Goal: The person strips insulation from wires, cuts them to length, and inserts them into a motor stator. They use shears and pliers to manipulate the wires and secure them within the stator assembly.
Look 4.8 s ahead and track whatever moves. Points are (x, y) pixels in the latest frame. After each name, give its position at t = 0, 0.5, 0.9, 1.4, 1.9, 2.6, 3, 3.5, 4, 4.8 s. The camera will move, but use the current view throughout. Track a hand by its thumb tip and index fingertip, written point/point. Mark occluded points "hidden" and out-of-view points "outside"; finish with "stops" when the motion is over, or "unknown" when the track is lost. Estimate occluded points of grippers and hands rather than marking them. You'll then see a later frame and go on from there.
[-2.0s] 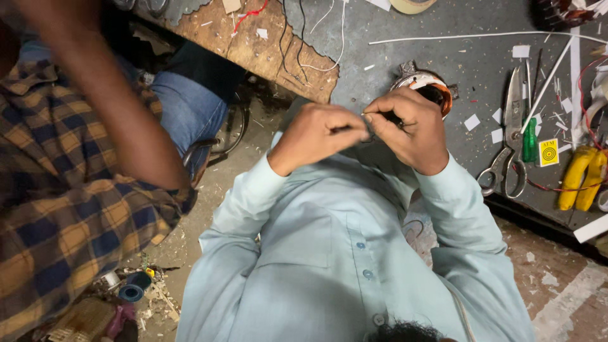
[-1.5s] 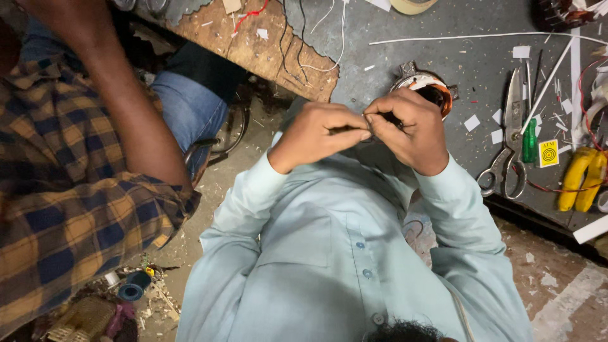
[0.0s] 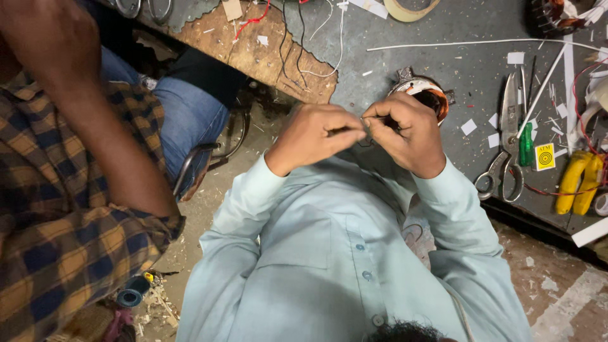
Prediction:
large steel shears: (508, 146) (508, 146) (508, 146) (508, 146) (475, 170) (362, 175) (390, 191) (484, 138) stops
white-sleeved lead wire: hidden hidden (357, 116) (384, 106) (369, 114) (380, 113) (382, 113) (380, 119) (391, 122) (396, 118)
left hand: (361, 134)/(360, 127) (359, 135)/(359, 128) (341, 92)/(337, 83) (346, 125)/(348, 117) (333, 136)/(333, 128) (343, 131)/(343, 123) (344, 134)/(338, 110) (349, 143)/(353, 139) (362, 150)/(364, 143) (358, 152)/(356, 146)
right hand: (369, 121)/(370, 116) (370, 121)/(370, 117) (371, 123)/(372, 117) (430, 154)/(449, 135) (459, 204)/(480, 194) (354, 216)/(369, 199) (370, 216)/(390, 198) (449, 173)/(451, 163) (374, 154)/(375, 146) (367, 158)/(366, 149)

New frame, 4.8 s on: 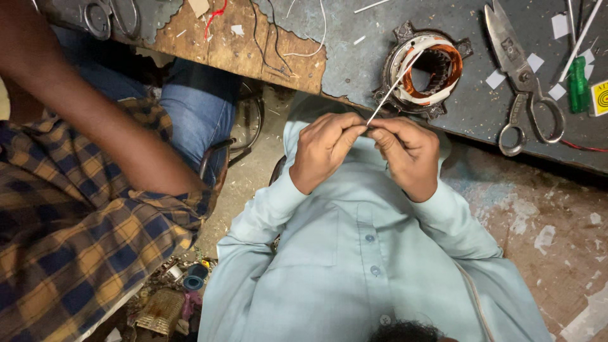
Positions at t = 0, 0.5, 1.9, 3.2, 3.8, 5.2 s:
large steel shears: (522, 81) (522, 81) (522, 81) (440, 162) (428, 164) (466, 171)
white-sleeved lead wire: (390, 90) (388, 90) (536, 84) stops
white insulation sleeve: (580, 41) (580, 41) outside (594, 121) (576, 110) hidden
left hand: (362, 129)/(358, 122) (363, 122)/(355, 118) (331, 115)/(334, 100) (440, 112)/(445, 104) (450, 98)/(450, 84) (464, 122)/(479, 112)
right hand: (374, 132)/(373, 122) (370, 134)/(369, 129) (539, 91)/(551, 95) (406, 200)/(397, 185) (394, 191)/(392, 194) (415, 196)/(419, 195)

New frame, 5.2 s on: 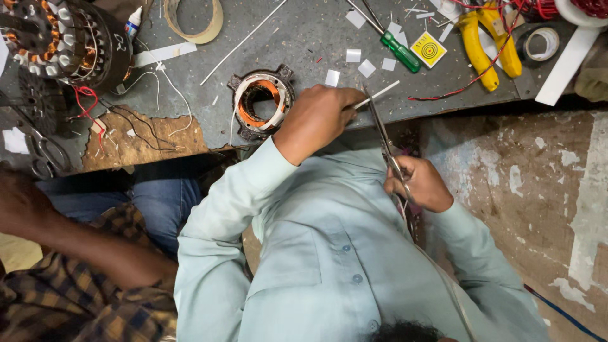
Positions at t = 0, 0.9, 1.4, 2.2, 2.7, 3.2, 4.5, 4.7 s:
large steel shears: (388, 152) (457, 41) (457, 41) (457, 41) (457, 41) (375, 136) (369, 96) (354, 90)
white insulation sleeve: hidden (362, 169) (368, 170) (364, 86) (347, 96) (331, 90) (215, 69) (196, 81)
left hand: (356, 114)/(365, 99) (360, 176)/(365, 164) (364, 177)/(367, 164) (360, 93)/(366, 76) (345, 103)/(356, 87) (319, 105)/(329, 82) (215, 82)/(215, 70) (190, 90)/(191, 76)
right hand: (387, 186)/(391, 183) (458, 99)/(462, 80) unknown

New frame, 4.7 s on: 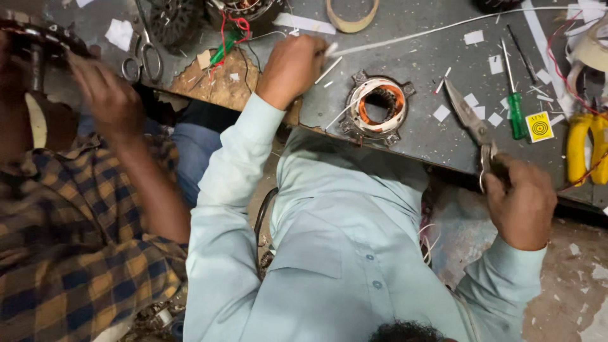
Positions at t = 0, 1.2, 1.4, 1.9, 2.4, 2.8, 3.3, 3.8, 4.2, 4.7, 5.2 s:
large steel shears: (481, 138) (491, 113) stops
white insulation sleeve: (330, 49) (372, 170) (381, 179) (340, 131) (349, 159) (359, 178) (389, 165) (392, 158) (393, 153) stops
red lead wire: hidden (395, 186) (386, 155) (390, 157) (388, 166) (379, 170) (386, 193) (397, 208) (404, 217) (400, 216) (399, 211)
left hand: (321, 53)/(328, 43) (379, 181)/(389, 177) (380, 187)/(385, 180) (343, 136)/(352, 127) (357, 169)/(359, 163) (336, 204)/(335, 200) (366, 231)/(374, 230) (382, 146)/(389, 142) (385, 141)/(394, 139) (380, 146)/(390, 138) (339, 93)/(341, 79)
right hand: (485, 176)/(498, 167) (420, 201)/(424, 198) (439, 189)/(440, 182) (394, 165)/(403, 166) (376, 177)/(393, 163) (411, 179)/(410, 178) (394, 178)/(384, 179) (399, 180)/(393, 175) (398, 174)/(396, 166) (404, 166)/(396, 165) (398, 169)/(404, 162)

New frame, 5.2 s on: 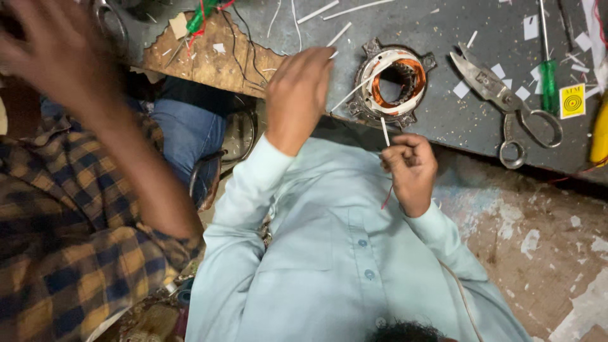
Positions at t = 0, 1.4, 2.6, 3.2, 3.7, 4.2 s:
white insulation sleeve: (385, 132) (374, 112) stops
white insulation sleeve: (339, 34) (362, 133) (334, 140) (291, 110) (333, 162) (364, 146)
red lead wire: (389, 193) hidden hidden (365, 133) stops
black lead wire: hidden hidden (368, 144) (361, 134) (336, 156) (360, 184)
left hand: (323, 68)/(326, 50) (359, 140)/(364, 128) (344, 146)/(347, 137) (301, 111)/(307, 91) (336, 165)/(334, 159) (346, 226)/(352, 223)
right hand: (388, 149)/(393, 141) (383, 166)/(372, 162) (383, 158)/(388, 150) (381, 141)/(386, 137) (368, 153)/(368, 148) (366, 162)/(359, 162)

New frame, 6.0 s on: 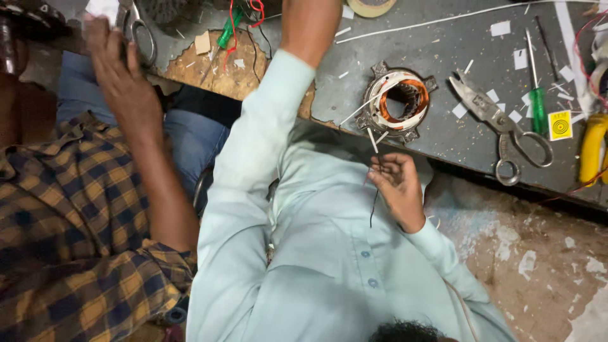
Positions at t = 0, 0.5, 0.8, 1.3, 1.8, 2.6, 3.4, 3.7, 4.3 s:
white insulation sleeve: (342, 31) (342, 31) (342, 31) (342, 31) (335, 49) (341, 168) (346, 129) (344, 131) (339, 201)
black lead wire: (374, 201) hidden hidden hidden hidden hidden (383, 155) (385, 153) (339, 179)
right hand: (374, 176)/(385, 159) (355, 193)/(357, 183) (344, 196)/(344, 186) (347, 193)/(348, 182) (348, 188)/(347, 178) (371, 210)/(373, 202) (389, 164)/(398, 165) (391, 161)/(400, 161) (385, 179)/(381, 174)

